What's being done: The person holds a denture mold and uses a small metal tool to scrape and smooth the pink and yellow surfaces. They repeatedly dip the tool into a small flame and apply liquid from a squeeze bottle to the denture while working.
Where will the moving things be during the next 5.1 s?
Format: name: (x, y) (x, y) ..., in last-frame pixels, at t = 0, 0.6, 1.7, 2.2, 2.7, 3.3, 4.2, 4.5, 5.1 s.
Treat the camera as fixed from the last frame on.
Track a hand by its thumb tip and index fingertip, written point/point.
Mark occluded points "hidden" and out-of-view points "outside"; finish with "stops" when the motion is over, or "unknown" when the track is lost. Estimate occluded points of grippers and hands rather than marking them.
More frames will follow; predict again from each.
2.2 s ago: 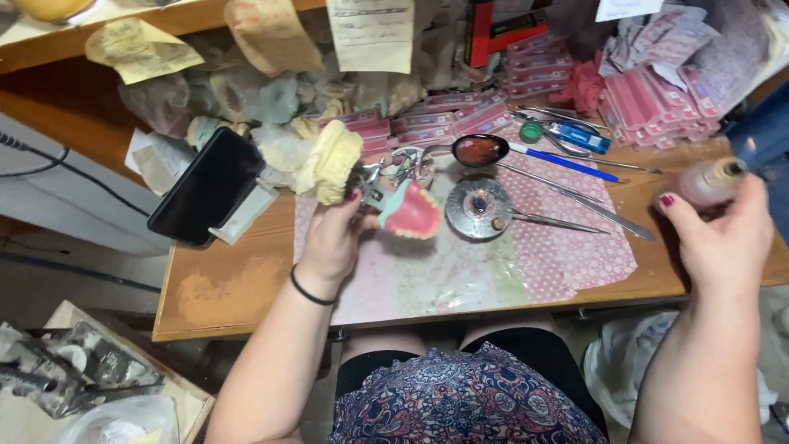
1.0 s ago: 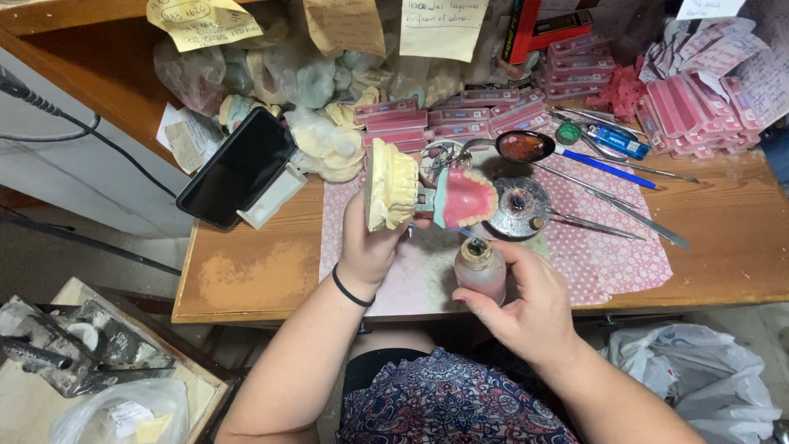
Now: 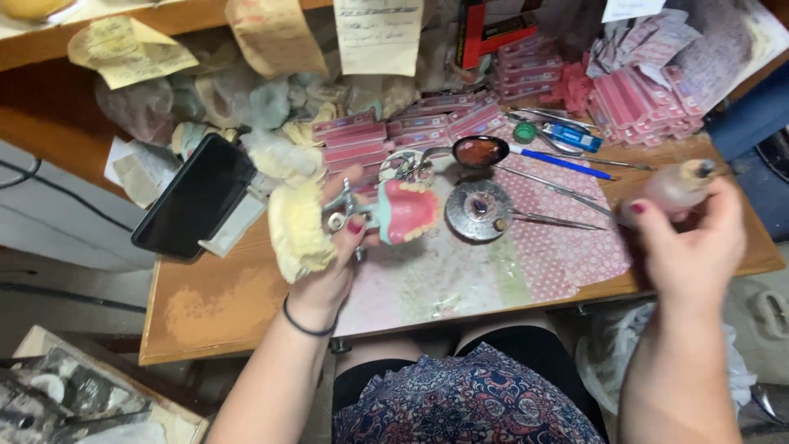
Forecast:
denture mold on metal articulator (yellow cast and pink denture): (351, 222) (366, 241) (379, 248) stops
plastic squeeze bottle torch with pink liquid: (668, 192) (685, 183) stops
thin metal wax carving tool: (558, 222) (560, 220) (551, 213) (550, 215) (567, 170) (560, 198) (502, 260) (509, 256) (510, 261)
left hand: (357, 229)/(354, 173) (383, 264)/(372, 227) (400, 264)/(380, 242) (400, 263)/(384, 239) stops
right hand: (636, 201)/(683, 182) (602, 215)/(600, 223) (552, 213)/(535, 205) (556, 216)/(537, 208) (560, 165)/(553, 162) (567, 192)/(558, 193) (503, 265)/(492, 255) (513, 261)/(502, 253) (510, 266)/(500, 255)

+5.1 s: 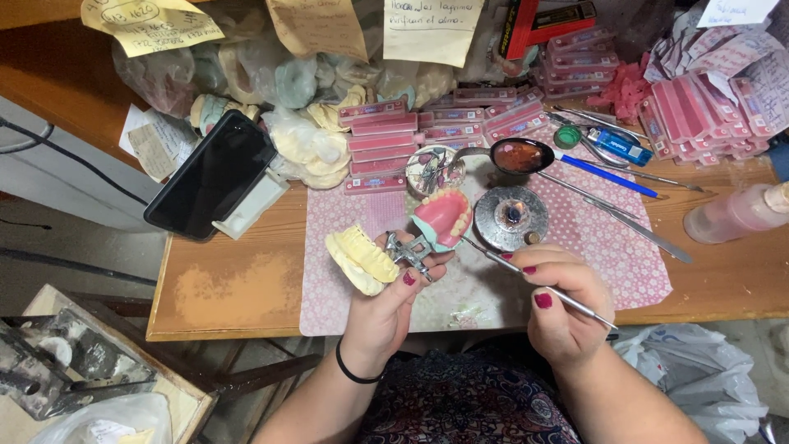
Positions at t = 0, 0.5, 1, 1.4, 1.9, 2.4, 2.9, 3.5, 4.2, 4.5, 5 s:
denture mold on metal articulator (yellow cast and pink denture): (402, 248) (393, 249) (385, 247) (374, 249) (368, 249) (368, 249) (386, 252) (427, 235) (434, 252) (430, 253) (424, 254)
plastic squeeze bottle torch with pink liquid: (737, 215) (737, 215) (737, 215) (737, 215) (737, 215) (737, 215) (737, 215) (747, 217) (499, 277) (507, 280) (529, 270)
thin metal wax carving tool: (539, 282) (608, 249) (583, 234) (594, 238) stops
left hand: (417, 270)/(405, 239) (407, 273)/(400, 242) (399, 270)/(389, 236) (390, 264)/(377, 238) (384, 264)/(371, 237) (387, 274)/(379, 238) (407, 273)/(388, 230) (446, 266)/(418, 216) (459, 272)/(422, 226) (451, 275)/(416, 226) (444, 281)/(418, 225)
right hand: (541, 291)/(529, 277) (605, 263)/(585, 250) (596, 245)/(586, 237) (515, 280)/(509, 272) (427, 248)/(464, 212) (557, 324)/(606, 278) outside (701, 225)/(770, 202) (477, 300)/(507, 254) (485, 300)/(521, 253) (504, 299)/(542, 247)

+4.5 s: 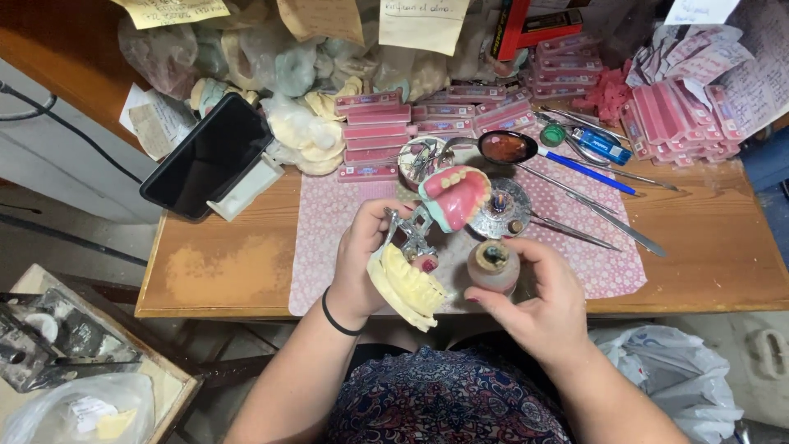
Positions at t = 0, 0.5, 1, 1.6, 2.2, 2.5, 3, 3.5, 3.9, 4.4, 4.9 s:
denture mold on metal articulator (yellow cast and pink denture): (419, 239) (413, 241) (420, 251) (407, 243) (394, 232) (391, 230) (386, 224) (392, 220) (399, 225) (403, 238) (386, 220)
plastic squeeze bottle torch with pink liquid: (492, 270) (513, 260) (522, 259) (523, 267) (480, 289) (480, 289) (485, 288) (484, 280) (479, 283) (476, 282) (460, 283)
left hand: (438, 260)/(407, 213) (431, 267)/(409, 213) (441, 274)/(418, 211) (385, 228)/(403, 195) (377, 248)/(378, 194) (382, 250)/(346, 218) (361, 237)/(382, 227) (365, 214)/(390, 218) (366, 206)/(388, 225) (375, 210)/(396, 234) (353, 188)/(391, 161)
right hand: (470, 289)/(506, 244) (488, 287)/(525, 237) (500, 285)/(535, 238) (501, 296)/(532, 243) (468, 322)/(484, 270) (467, 324)/(485, 266) (471, 321)/(488, 266) (469, 309)/(489, 256) (466, 314)/(482, 264) (467, 318)/(478, 261) (452, 315)/(464, 261)

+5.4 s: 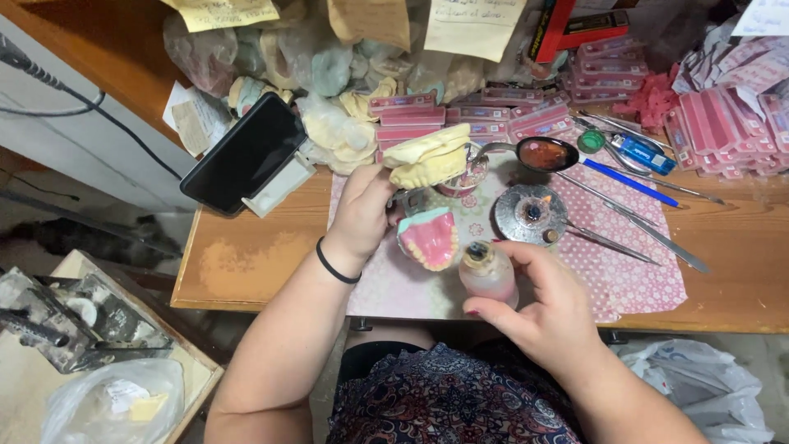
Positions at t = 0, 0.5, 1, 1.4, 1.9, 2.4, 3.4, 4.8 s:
denture mold on metal articulator (yellow cast and pink denture): (427, 197) (423, 197) (420, 206) (401, 214) (400, 201) (405, 188) (387, 211) (405, 239)
plastic squeeze bottle torch with pink liquid: (487, 275) (493, 276) (490, 283) (479, 287) (478, 298) (487, 293) (476, 306) (771, 233)
left hand: (399, 163)/(422, 189) (393, 164)/(408, 201) (394, 172)/(402, 190) (367, 177)/(427, 159) (375, 169)/(420, 163) (378, 174)/(400, 148) (367, 162)/(401, 159) (418, 249)/(389, 198)
right hand: (470, 308)/(499, 251) (479, 307)/(508, 252) (478, 317)/(497, 261) (466, 320)/(484, 268) (463, 332)/(487, 271) (470, 325)/(500, 268) (464, 341)/(486, 278) (761, 243)/outside

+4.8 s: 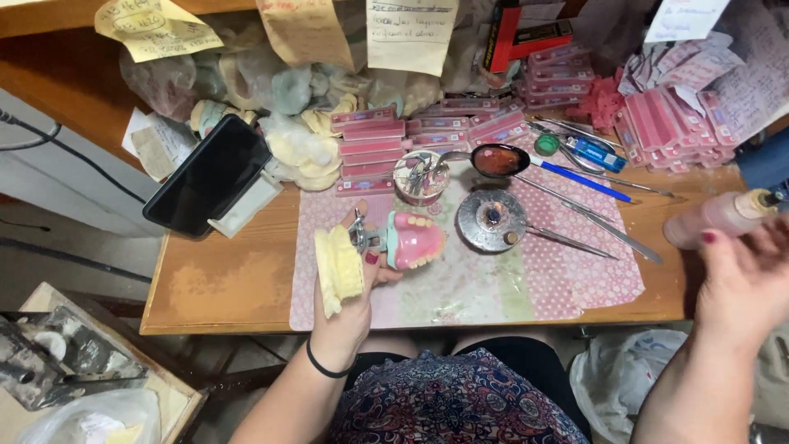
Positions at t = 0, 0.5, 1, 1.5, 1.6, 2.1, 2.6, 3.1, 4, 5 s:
denture mold on metal articulator (yellow cast and pink denture): (372, 249) (392, 264) (404, 254) (399, 251) (398, 252) (402, 257) (399, 259) (403, 266) (404, 264) (394, 255)
thin metal wax carving tool: (572, 243) (562, 237) (568, 221) (565, 223) (565, 223) (564, 223) (565, 223) (524, 255) (528, 254) (560, 228)
left hand: (385, 258)/(355, 209) (390, 253)/(374, 225) (404, 244)/(391, 213) (400, 232)/(389, 213) (400, 232)/(390, 213) (397, 236)/(393, 223) (376, 215)/(391, 218) (387, 230)/(397, 227) (394, 236)/(398, 226) (362, 232)/(378, 216)
right hand: (711, 231)/(770, 212) (583, 249)/(572, 251) (561, 226)/(555, 212) (579, 218)/(551, 217) (579, 220)/(551, 218) (576, 219)/(549, 218) (576, 219)/(549, 218) (533, 263)/(513, 254) (545, 265)/(525, 253) (570, 222)/(556, 222)

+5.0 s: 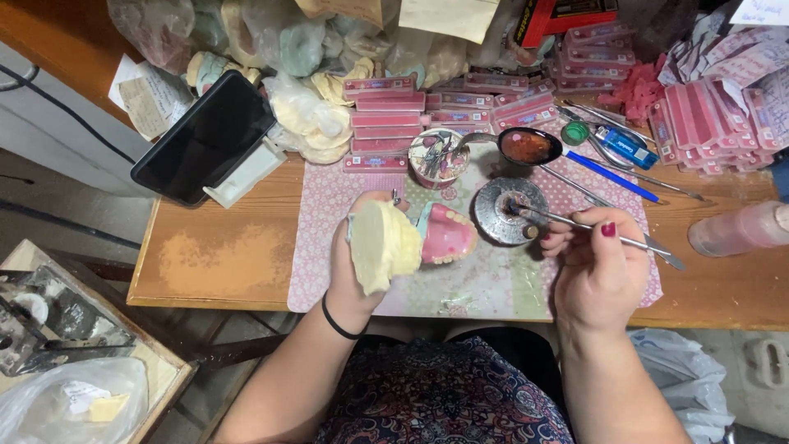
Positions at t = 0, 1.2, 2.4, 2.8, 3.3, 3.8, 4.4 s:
denture mold on metal articulator (yellow cast and pink denture): (402, 242) (436, 217) stops
thin metal wax carving tool: (592, 229) (543, 287) (593, 246) (548, 296) (547, 298) (593, 257) (540, 297)
left hand: (370, 215)/(388, 198) (438, 209)/(442, 187) (430, 212)/(443, 179) (438, 213)/(440, 192) (434, 213)/(441, 192) (436, 219)/(440, 181) (436, 218)/(441, 182)
right hand: (600, 222)/(583, 221) (553, 299)/(523, 283) (604, 239)/(585, 241) (548, 305)/(525, 291) (545, 305)/(526, 290) (591, 248)/(572, 244) (545, 305)/(521, 293)

